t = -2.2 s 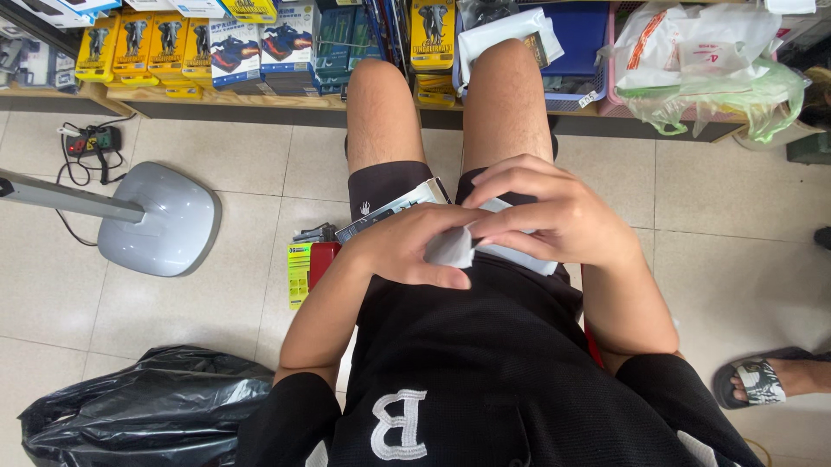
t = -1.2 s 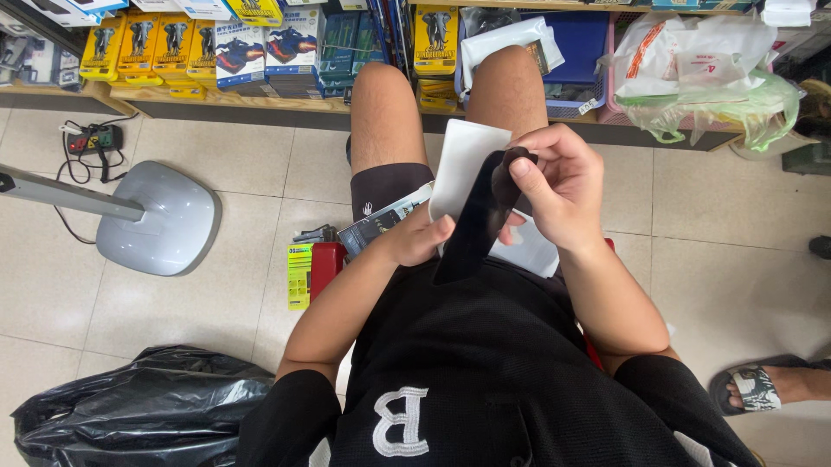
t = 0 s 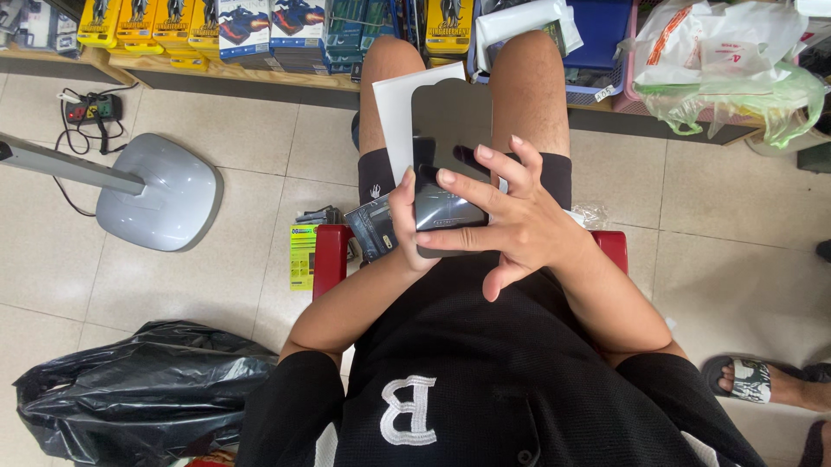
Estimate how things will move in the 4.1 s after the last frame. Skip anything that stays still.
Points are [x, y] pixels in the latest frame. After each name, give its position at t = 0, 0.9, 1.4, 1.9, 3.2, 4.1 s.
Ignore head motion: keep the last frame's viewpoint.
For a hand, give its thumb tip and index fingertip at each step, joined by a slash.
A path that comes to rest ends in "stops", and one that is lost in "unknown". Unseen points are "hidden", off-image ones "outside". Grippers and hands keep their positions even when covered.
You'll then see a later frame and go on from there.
translucent white sleeve: [396, 123] [452, 170] [434, 131] [423, 154] [486, 192] [462, 176]
black glass screen protector with gold logo: [452, 162] [488, 217] [501, 168] [565, 151] [628, 147] hidden
left hand: [402, 172]/[453, 175] [440, 231]/[511, 219] [450, 183]/[457, 130] [432, 166]/[435, 158] [489, 208]/[487, 193] [467, 167]/[468, 154]
right hand: [490, 307]/[428, 240] [541, 181]/[543, 136] [552, 147]/[534, 128] [620, 126]/[627, 92] [679, 158]/[764, 121] [517, 190]/[517, 168]

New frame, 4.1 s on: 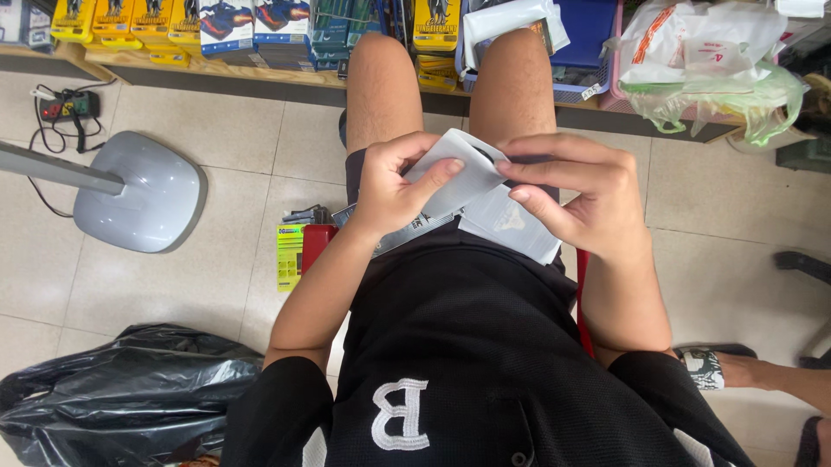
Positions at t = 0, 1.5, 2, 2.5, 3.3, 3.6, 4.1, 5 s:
translucent white sleeve: [451, 175] [520, 245] [485, 218] hidden hidden hidden hidden hidden
translucent white sleeve: [512, 223] [512, 223] [512, 223] [512, 223] [512, 223] [511, 222] [531, 169] [458, 236]
printed screen protector box: [396, 231] [426, 195] [453, 210] [449, 203] [444, 191] [418, 194] [370, 221] [370, 221]
left hand: [456, 166]/[456, 153] [445, 237]/[421, 193] [462, 256]/[452, 174] [454, 256]/[440, 166] [444, 239]/[428, 153] [431, 234]/[426, 153] [471, 228]/[467, 146] [475, 289]/[508, 220]
right hand: [507, 188]/[506, 167] [532, 250]/[556, 239] [473, 271]/[505, 190] [475, 302]/[454, 235] [488, 226]/[487, 174] [498, 221]/[506, 178] [557, 150]/[593, 101] [486, 247]/[486, 221]

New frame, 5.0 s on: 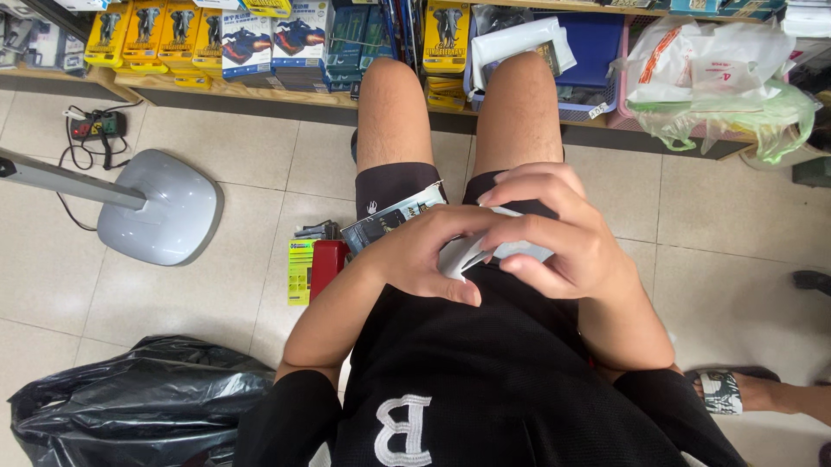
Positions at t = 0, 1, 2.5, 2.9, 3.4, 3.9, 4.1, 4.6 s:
translucent white sleeve: [461, 254] [491, 244] [392, 154] [422, 160] [478, 175] [470, 191] [471, 197] [478, 200]
black glass screen protector with gold logo: hidden [518, 233] [441, 177] [462, 187] [547, 173] [639, 179] [610, 157] [604, 135]
left hand: [479, 307]/[512, 239] [478, 289]/[510, 247] [397, 174]/[452, 157] [421, 178]/[481, 183] [469, 187]/[495, 178] [477, 196]/[472, 181] [471, 189]/[470, 172] [474, 187]/[476, 176]
right hand: [489, 266]/[489, 240] [534, 224]/[543, 212] [457, 305]/[409, 232] [508, 225]/[455, 150] [616, 129]/[611, 129] [745, 187]/[750, 169] [716, 158]/[726, 140] [693, 102]/[724, 98]

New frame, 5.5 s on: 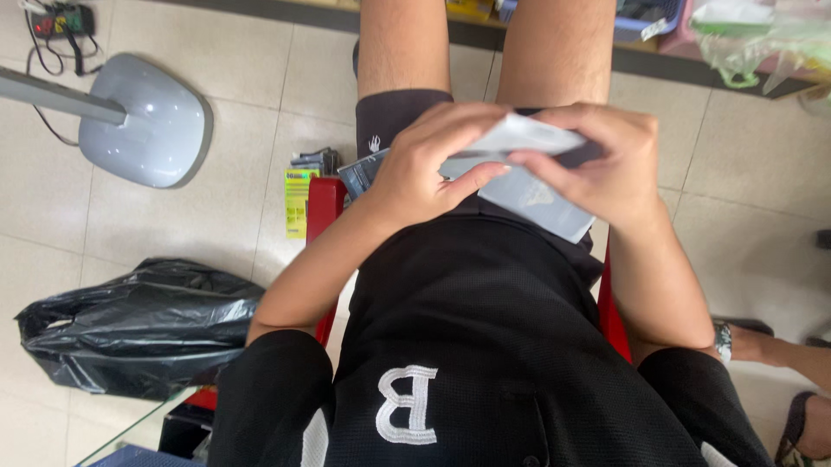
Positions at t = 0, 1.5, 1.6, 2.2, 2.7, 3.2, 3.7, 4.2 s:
translucent white sleeve: [519, 140] [530, 167] [530, 167] [530, 167] [530, 167] [530, 167] [530, 167] [619, 217]
printed screen protector box: [377, 173] [431, 205] [438, 211] [435, 201] [433, 201] [441, 213] [436, 197] [446, 187]
left hand: [499, 173]/[500, 129] [442, 247]/[445, 185] [445, 249]/[451, 188] [445, 244]/[451, 178] [446, 244]/[448, 177] [448, 249]/[452, 184] [451, 237]/[446, 179] [452, 217]/[447, 134]
right hand: [516, 151]/[535, 125] [495, 234]/[490, 228] [491, 237]/[484, 230] [494, 229]/[488, 227] [497, 227]/[493, 225] [508, 231]/[510, 233] [528, 217]/[535, 215] [665, 242]/[724, 202]

